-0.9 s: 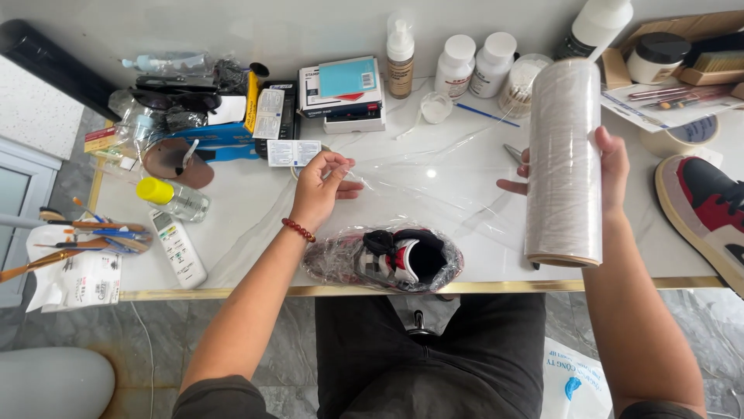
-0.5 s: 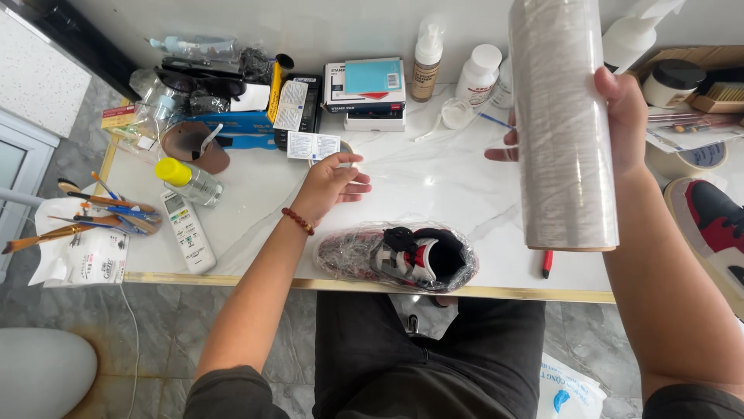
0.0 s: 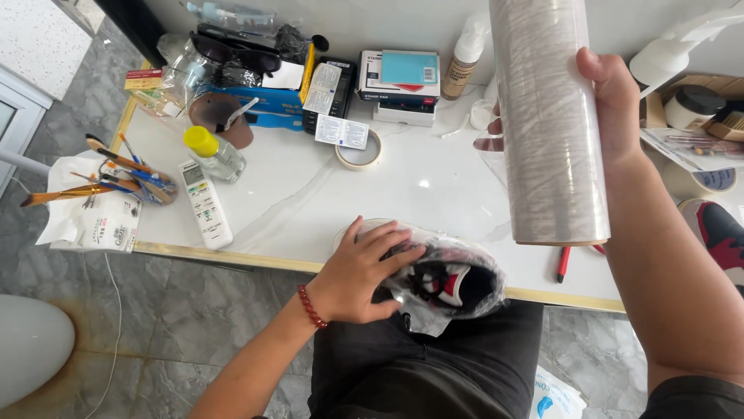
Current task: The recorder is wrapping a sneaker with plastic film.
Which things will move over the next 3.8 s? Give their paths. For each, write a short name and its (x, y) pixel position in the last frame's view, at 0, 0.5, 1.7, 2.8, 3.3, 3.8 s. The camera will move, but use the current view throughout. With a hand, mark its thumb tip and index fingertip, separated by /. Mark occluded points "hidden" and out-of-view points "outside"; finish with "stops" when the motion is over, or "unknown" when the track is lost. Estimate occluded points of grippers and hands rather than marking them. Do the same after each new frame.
roll of clear plastic film: (549, 114) (620, 135) (543, 261) (518, 241) (552, 243) (538, 249)
film-wrapped red, black and white sneaker: (421, 275) (375, 224) (275, 238) stops
left hand: (395, 303)/(422, 245) (353, 262)/(349, 202) (354, 243)/(354, 237) (389, 229)/(385, 237) (387, 211)/(380, 221) (367, 224)/(367, 239)
right hand: (588, 58)/(503, 70) (682, 74)/(566, 72) (591, 234)/(499, 209) (522, 224)/(549, 197) (531, 260)/(542, 228) (438, 236)/(441, 217)

